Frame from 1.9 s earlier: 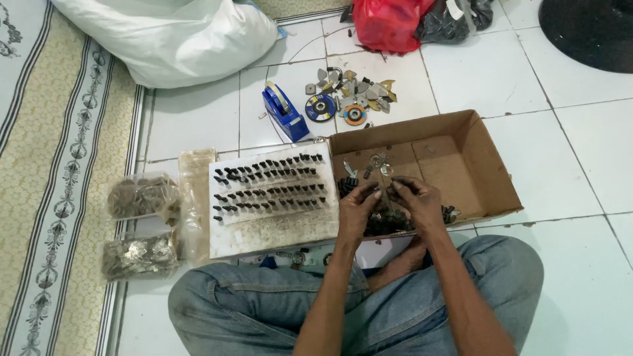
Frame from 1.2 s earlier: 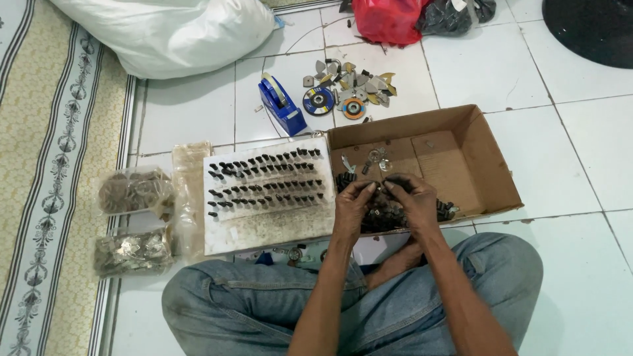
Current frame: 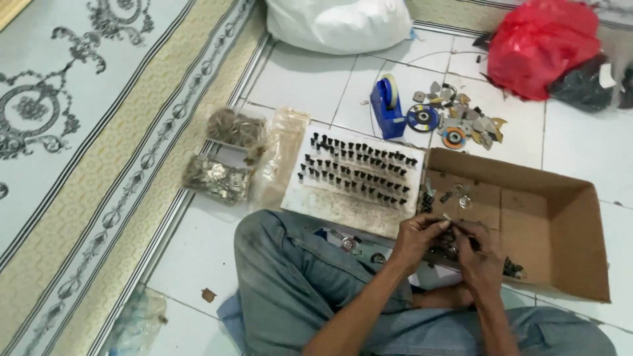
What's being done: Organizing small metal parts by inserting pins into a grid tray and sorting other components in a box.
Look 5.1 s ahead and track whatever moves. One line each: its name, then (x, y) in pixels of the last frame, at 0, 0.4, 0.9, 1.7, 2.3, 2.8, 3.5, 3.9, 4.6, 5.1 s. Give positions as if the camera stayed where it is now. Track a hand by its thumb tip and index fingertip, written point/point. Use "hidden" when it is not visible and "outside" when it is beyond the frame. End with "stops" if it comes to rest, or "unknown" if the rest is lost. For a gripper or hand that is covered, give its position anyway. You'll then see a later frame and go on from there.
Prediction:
small black pin part: (450, 223) (353, 204) (305, 180) (306, 179) (307, 171) stops
left hand: (444, 225)/(447, 224) (348, 205)/(347, 196) (308, 201)/(302, 182) (309, 201)/(302, 180) (383, 198)/(385, 194) (438, 229)/(438, 233) (438, 235)/(436, 240) (463, 224)/(464, 217) (451, 219)/(445, 228) (451, 216)/(453, 220)
right hand: (458, 233)/(458, 225) (359, 204)/(358, 199) (311, 177)/(308, 175) (314, 185)/(310, 175) (420, 200)/(419, 193) (504, 236)/(511, 229) (484, 228)/(478, 216) (472, 227)/(468, 219) (465, 228)/(464, 218) (468, 221)/(467, 213)

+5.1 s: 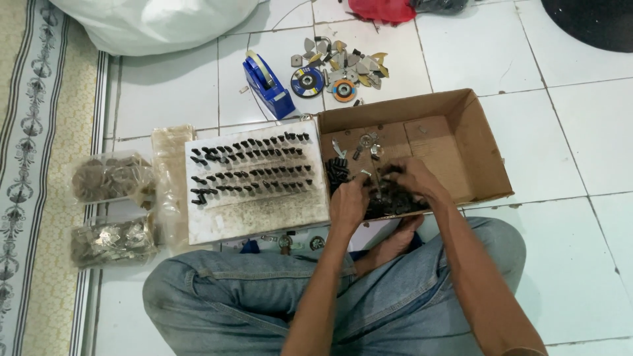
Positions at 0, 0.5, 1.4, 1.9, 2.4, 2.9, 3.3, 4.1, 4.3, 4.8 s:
small black pin part: hidden (382, 159) (347, 185) (351, 195) (323, 203) (269, 202) (224, 192) (225, 195) (217, 194) (217, 194)
left hand: (362, 187)/(365, 189) (363, 171)/(363, 159) (339, 191)/(341, 186) (347, 199)/(346, 197) (312, 209)/(316, 203) (256, 213)/(257, 206) (221, 221)/(207, 204) (218, 221)/(208, 207) (243, 205)/(244, 195) (360, 189)/(366, 184)
right hand: (384, 178)/(382, 170) (392, 162)/(387, 156) (361, 188)/(358, 189) (358, 204)/(356, 202) (327, 213)/(323, 203) (263, 209)/(260, 205) (216, 201)/(207, 199) (218, 202)/(212, 194) (264, 188)/(260, 186) (400, 169)/(406, 168)

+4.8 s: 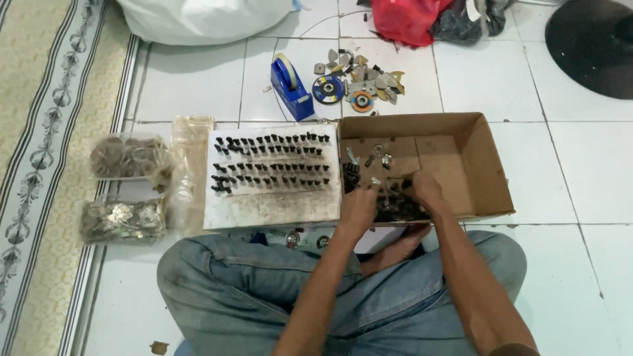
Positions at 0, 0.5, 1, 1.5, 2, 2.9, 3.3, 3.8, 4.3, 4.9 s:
small black pin part: hidden hidden hidden hidden hidden (399, 175) (399, 170) (388, 171) (386, 170) (380, 182)
left hand: (368, 199)/(374, 194) (370, 207)/(371, 204) (371, 208)/(374, 196) (370, 207)/(371, 211) (381, 191)/(386, 191) (395, 178)/(394, 172) (384, 169)/(380, 166) (383, 170)/(381, 171) (382, 168)/(380, 168) (381, 180)/(382, 182)
right hand: (407, 184)/(413, 184) (401, 185)/(402, 178) (398, 180)/(400, 185) (392, 186)/(392, 184) (392, 196)/(397, 180) (402, 180)/(401, 168) (402, 175)/(405, 166) (398, 171)/(400, 166) (398, 168)/(398, 167) (390, 184)/(389, 186)

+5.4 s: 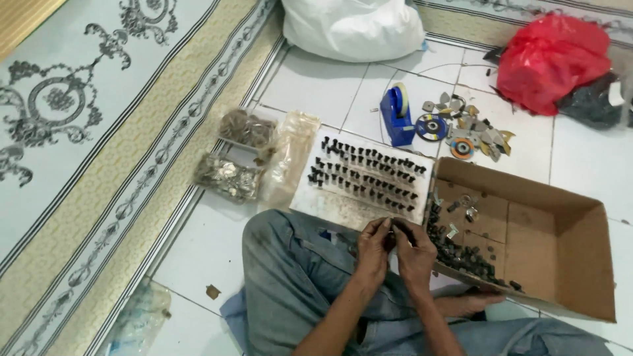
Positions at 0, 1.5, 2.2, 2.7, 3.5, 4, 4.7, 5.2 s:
small black pin part: (392, 225) (329, 182) stops
left hand: (389, 219)/(390, 220) (398, 206)/(402, 198) (444, 229)/(452, 218) (447, 227)/(453, 219) (452, 226)/(457, 220) (451, 227)/(456, 224) (462, 210)/(464, 204) (462, 211)/(464, 207)
right hand: (398, 228)/(400, 220) (422, 198)/(423, 194) (469, 232)/(478, 232) (471, 234)/(465, 223) (464, 237)/(469, 232) (474, 232)/(469, 226) (484, 214)/(489, 206) (478, 213)/(480, 207)

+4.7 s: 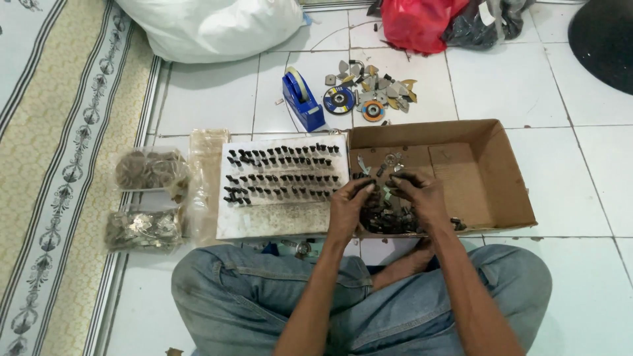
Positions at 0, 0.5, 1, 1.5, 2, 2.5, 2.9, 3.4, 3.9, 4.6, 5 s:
small black pin part: (393, 177) (379, 185) (377, 190) (355, 202) (267, 206) (259, 199) (260, 197) (255, 195) stops
left hand: (371, 188)/(372, 180) (370, 190)/(372, 185) (374, 194)/(374, 189) (352, 206)/(351, 200) (264, 226)/(255, 210) (259, 221)/(248, 201) (263, 220)/(252, 202) (296, 207)/(298, 199) (379, 198)/(384, 183) (394, 201)/(396, 191) (390, 204)/(395, 192)
right hand: (393, 182)/(396, 173) (385, 186)/(386, 180) (385, 190)/(382, 189) (363, 208)/(359, 204) (269, 205)/(264, 200) (261, 202)/(253, 194) (264, 201)/(257, 193) (341, 211)/(338, 178) (401, 197)/(396, 187) (408, 194)/(406, 187) (425, 199)/(432, 197)

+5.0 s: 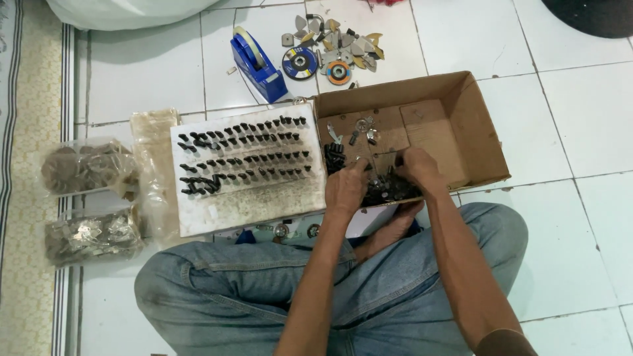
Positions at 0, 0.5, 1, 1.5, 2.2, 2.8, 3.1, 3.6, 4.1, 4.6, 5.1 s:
small black pin part: hidden hidden hidden (372, 151) (363, 152) (357, 153) (362, 155) (344, 171) (256, 201) (220, 196) (218, 196)
left hand: (361, 180)/(365, 167) (358, 183)/(362, 169) (354, 182)/(360, 165) (358, 156)/(360, 148) (347, 153)/(346, 150) (348, 155)/(347, 154) (354, 157)/(353, 157) (338, 168)/(340, 167) (251, 201)/(257, 195) (224, 220)/(214, 199) (228, 220)/(216, 200)
right hand: (395, 169)/(402, 166) (392, 176)/(395, 166) (379, 168)/(380, 160) (374, 157)/(372, 149) (374, 152)/(374, 145) (367, 155)/(366, 153) (372, 157)/(370, 158) (354, 179)/(355, 168) (257, 206)/(251, 201) (228, 196)/(222, 188) (228, 198)/(222, 190)

